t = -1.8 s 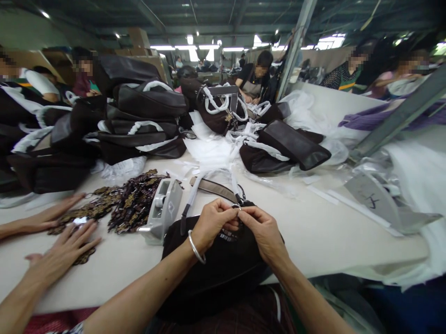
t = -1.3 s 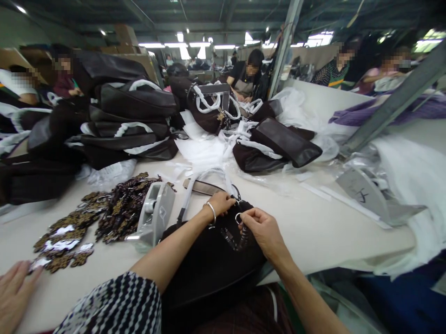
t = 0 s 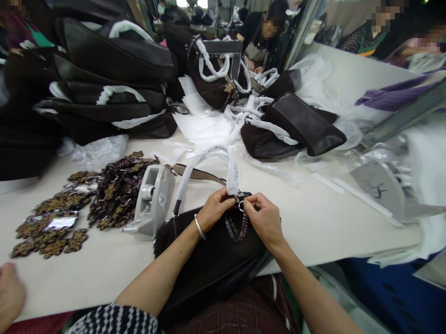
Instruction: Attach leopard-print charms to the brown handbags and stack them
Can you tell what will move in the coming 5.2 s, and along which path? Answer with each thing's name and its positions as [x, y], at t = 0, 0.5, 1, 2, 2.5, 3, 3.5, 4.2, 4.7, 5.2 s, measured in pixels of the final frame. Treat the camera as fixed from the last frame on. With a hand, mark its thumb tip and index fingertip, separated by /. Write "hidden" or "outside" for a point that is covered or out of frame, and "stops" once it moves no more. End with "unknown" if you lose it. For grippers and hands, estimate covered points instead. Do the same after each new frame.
dark brown handbag with white-wrapped handles: [213, 258] [213, 258] [214, 258] [213, 257] [219, 247] [214, 257] stops
leopard-print flower charm with beaded strap: [237, 221] [237, 223] [235, 221] [238, 216] [233, 218] [235, 217] [227, 213] [233, 209] [230, 209] [234, 205]
left hand: [239, 201]/[241, 196] [238, 204]/[243, 197] [237, 203]/[241, 199] [235, 199]/[233, 200] [242, 207]/[236, 204] [237, 204]/[234, 201] [223, 193]/[225, 187] [254, 227]/[254, 235] [245, 227]/[242, 240] [236, 213]/[231, 202]
right hand: [248, 201]/[247, 205] [247, 203]/[246, 207] [244, 203]/[244, 206] [242, 205]/[244, 209] [253, 207]/[254, 212] [322, 198]/[318, 202] [330, 195]/[327, 198] [276, 218]/[281, 225] [244, 224]/[239, 228] [251, 209]/[250, 213]

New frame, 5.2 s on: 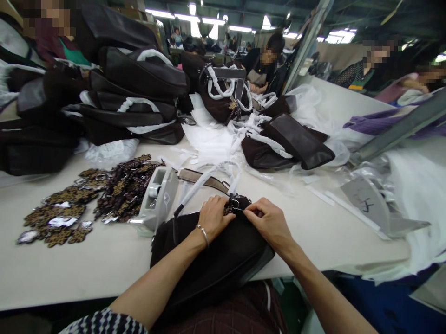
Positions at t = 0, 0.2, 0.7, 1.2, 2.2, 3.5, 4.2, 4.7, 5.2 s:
leopard-print flower charm with beaded strap: [232, 208] [235, 213] [232, 216] [231, 215] [230, 209] [230, 223] [233, 226] [233, 224] [228, 222]
left hand: [234, 215]/[229, 205] [231, 211]/[232, 210] [235, 210]/[232, 210] [226, 210]/[229, 206] [226, 211]/[229, 206] [229, 209]/[230, 216] [240, 212]/[236, 210] [241, 209]/[242, 209] [226, 208]/[229, 210]
right hand: [248, 210]/[247, 214] [248, 211]/[246, 215] [244, 208]/[243, 211] [242, 211]/[239, 212] [240, 209]/[237, 213] [236, 211]/[236, 205] [239, 207]/[236, 206] [239, 206]/[239, 206] [237, 210]/[237, 213]

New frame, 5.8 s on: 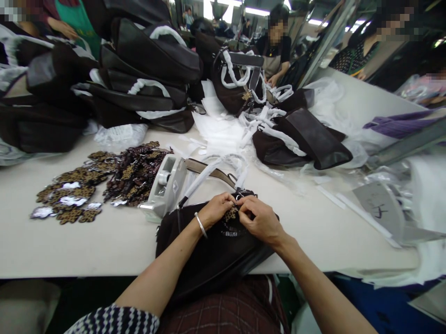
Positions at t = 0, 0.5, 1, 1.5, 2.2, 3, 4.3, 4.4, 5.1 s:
leopard-print flower charm with beaded strap: [231, 219] [231, 218] [229, 219] [234, 216] [240, 214] [234, 212] [233, 214] [234, 215] [232, 210]
left hand: [236, 204]/[236, 205] [236, 205]/[236, 205] [235, 206]/[235, 207] [237, 204]/[238, 207] [236, 197]/[237, 201] [227, 201]/[233, 199] [236, 200]/[234, 198] [237, 199]/[233, 195] [224, 182]/[221, 180]
right hand: [245, 211]/[242, 217] [245, 208]/[244, 214] [240, 208]/[236, 211] [246, 207]/[241, 212] [247, 194]/[244, 192] stops

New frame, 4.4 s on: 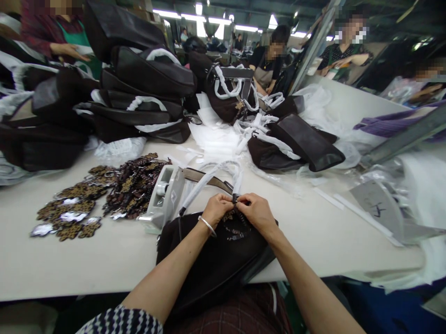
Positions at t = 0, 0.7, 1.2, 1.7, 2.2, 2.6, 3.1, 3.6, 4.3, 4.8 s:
left hand: [235, 206]/[231, 202] [220, 189]/[217, 188] [231, 202]/[233, 187] [235, 200]/[237, 188] [232, 202]/[233, 186] [242, 199]/[245, 197] [248, 203]/[248, 209] [244, 201]/[242, 205] [243, 199]/[239, 203] [238, 198]/[236, 203]
right hand: [240, 204]/[237, 202] [242, 202]/[238, 200] [243, 202]/[238, 200] [242, 201]/[238, 202] [240, 202]/[240, 204] [251, 195]/[251, 199] [251, 200]/[251, 197] [252, 196]/[251, 195] [246, 196]/[245, 193] [248, 198]/[247, 198]

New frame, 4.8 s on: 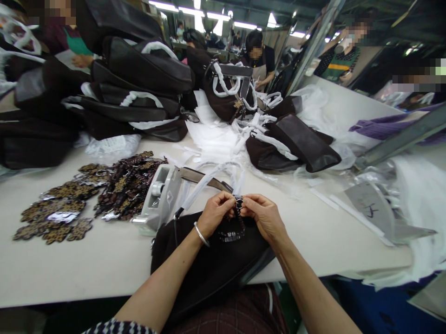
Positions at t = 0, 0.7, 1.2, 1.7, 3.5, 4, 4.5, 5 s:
dark brown handbag with white-wrapped handles: [213, 258] [213, 258] [213, 258] [213, 259] [214, 56] stops
dark brown handbag with white-wrapped handles: [305, 143] [305, 143] [305, 143] [305, 143] [290, 131] [349, 67] [320, 118] [269, 205]
left hand: [236, 199]/[234, 204] [237, 202]/[238, 208] [235, 200]/[236, 201] [199, 214]/[201, 206] unknown
right hand: [246, 199]/[245, 199] [241, 201]/[240, 202] [242, 199]/[238, 198] [254, 220]/[253, 217] [293, 148]/[305, 143] [378, 43]/[384, 46] unknown

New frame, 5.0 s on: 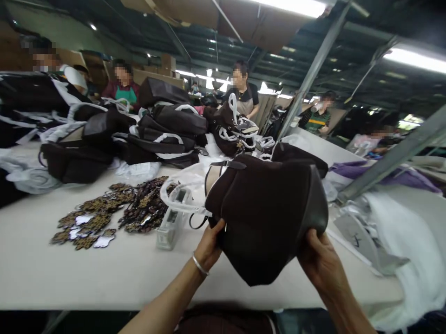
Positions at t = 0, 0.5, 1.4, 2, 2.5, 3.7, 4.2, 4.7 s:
dark brown handbag with white-wrapped handles: [263, 213] [236, 251] [222, 269] [230, 262] [224, 266] [168, 236] stops
leopard-print flower charm with beaded strap: hidden hidden hidden hidden hidden [132, 223] [120, 206] [132, 156]
left hand: [226, 216]/[228, 210] outside [217, 265]/[223, 252] [239, 230]/[246, 222] [230, 214]/[235, 211] [132, 229]/[133, 224] [115, 208]/[117, 211] [128, 149]/[131, 156]
right hand: [304, 229]/[300, 218] [241, 278]/[230, 275] [255, 235]/[256, 240] [245, 225]/[240, 220] [240, 236]/[236, 232] unknown

